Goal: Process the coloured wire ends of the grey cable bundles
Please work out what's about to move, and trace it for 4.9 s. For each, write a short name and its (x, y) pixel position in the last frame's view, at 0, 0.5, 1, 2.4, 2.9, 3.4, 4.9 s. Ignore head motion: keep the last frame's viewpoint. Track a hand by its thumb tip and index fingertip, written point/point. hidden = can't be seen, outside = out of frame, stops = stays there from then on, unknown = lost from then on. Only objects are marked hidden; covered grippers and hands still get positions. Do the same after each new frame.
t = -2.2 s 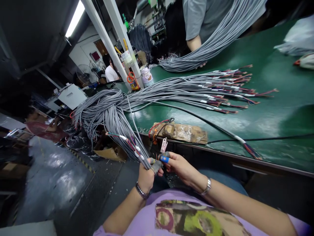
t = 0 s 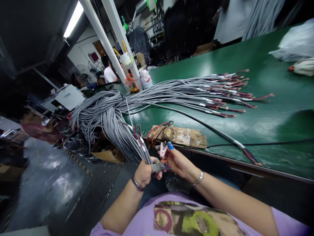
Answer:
bunch of grey cables with coloured wire ends: (143, 151) (140, 154) (143, 150) (143, 156) (139, 158) (142, 157) (141, 164)

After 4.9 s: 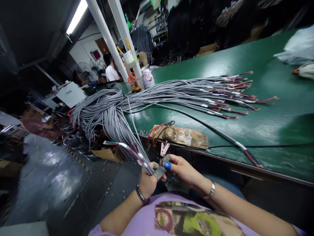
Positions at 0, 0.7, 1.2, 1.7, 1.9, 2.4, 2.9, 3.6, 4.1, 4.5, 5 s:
bunch of grey cables with coloured wire ends: (142, 163) (142, 159) (144, 155) (144, 155) (141, 160) (141, 161) (138, 161) (143, 157) (150, 163) (143, 160) (144, 160)
left hand: (164, 167)/(163, 173) (162, 163)/(164, 171) (165, 161)/(166, 167) (165, 161)/(165, 168) (161, 163)/(162, 170) (162, 165)/(163, 171) (159, 163)/(161, 168) (163, 161)/(164, 167) (169, 170)/(168, 177) (164, 166)/(165, 170) (165, 166)/(164, 172)
right hand: (163, 164)/(164, 167) (166, 160)/(167, 164) (167, 142)/(160, 150) unknown

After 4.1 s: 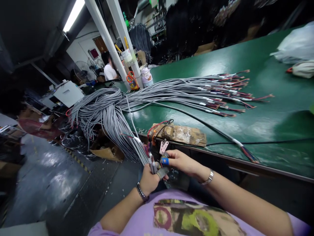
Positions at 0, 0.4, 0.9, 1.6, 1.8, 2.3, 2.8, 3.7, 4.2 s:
bunch of grey cables with coloured wire ends: (150, 161) (143, 158) (143, 158) (144, 158) (143, 158) (137, 157) (143, 151) (141, 156) (142, 156)
left hand: (168, 168)/(167, 174) (163, 163)/(164, 167) (164, 164)/(163, 169) (162, 166)/(163, 170) (163, 164)/(163, 170) (158, 162)/(160, 167) (164, 158)/(164, 163) stops
right hand: (161, 161)/(163, 164) (167, 156)/(166, 159) (160, 160)/(161, 166) (156, 160)/(157, 163) (158, 158)/(159, 164) (168, 146)/(164, 151) (165, 140)/(163, 148) (166, 143)/(166, 150) (168, 140)/(157, 148)

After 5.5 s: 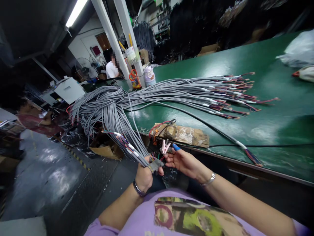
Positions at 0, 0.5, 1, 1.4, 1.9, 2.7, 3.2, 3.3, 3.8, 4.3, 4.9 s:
bunch of grey cables with coloured wire ends: (137, 155) (143, 150) (144, 151) (141, 157) (144, 154) (141, 157) (143, 156) (143, 156) (141, 158) (146, 159) (139, 158)
right hand: (170, 147)/(165, 153) (169, 142)/(161, 146) (171, 141)/(161, 146) (167, 144)/(163, 147) (169, 141)/(158, 146) (168, 144)/(164, 149) (169, 142)/(160, 148) (169, 142)/(160, 145) (171, 141)/(163, 148) (164, 161)/(164, 162) (166, 144)/(163, 151)

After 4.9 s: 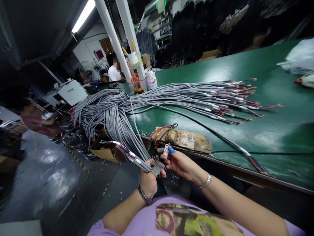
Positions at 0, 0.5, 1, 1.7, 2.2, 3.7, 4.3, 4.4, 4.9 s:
bunch of grey cables with coloured wire ends: (140, 162) (145, 158) (141, 162) (150, 168) (148, 177) (139, 160) (148, 165) (151, 165) (153, 167)
left hand: (161, 163)/(162, 168) (165, 162)/(165, 168) (161, 165)/(163, 169) (171, 186)/(170, 175) (166, 194)/(166, 186) (155, 163)/(156, 167) (166, 174)/(164, 177) (167, 177)/(164, 177) (170, 185)/(167, 192)
right hand: (168, 148)/(165, 156) (169, 145)/(163, 149) (177, 147)/(172, 155) (172, 181)/(168, 176) (156, 186)/(153, 186) (160, 185)/(163, 189) (159, 170)/(163, 171) (159, 171)/(163, 173) (161, 176)/(165, 178)

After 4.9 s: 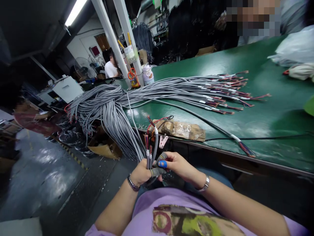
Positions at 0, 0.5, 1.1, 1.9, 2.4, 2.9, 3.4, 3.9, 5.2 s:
bunch of grey cables with coloured wire ends: (149, 156) (141, 154) (139, 153) (141, 154) (135, 150) (141, 142) (143, 143) (141, 145) (144, 147)
left hand: (166, 171)/(163, 178) (158, 161)/(158, 169) (154, 155)/(157, 163) (156, 157)/(158, 167) (153, 153)/(154, 161) (161, 151)/(159, 156) (163, 153)/(159, 160) stops
right hand: (157, 163)/(161, 166) (155, 158)/(157, 159) (157, 156)/(161, 159) (156, 152)/(158, 159) (166, 149)/(166, 156) (166, 135)/(160, 142) (167, 135)/(161, 142) (165, 136)/(160, 141) (167, 137)/(161, 144)

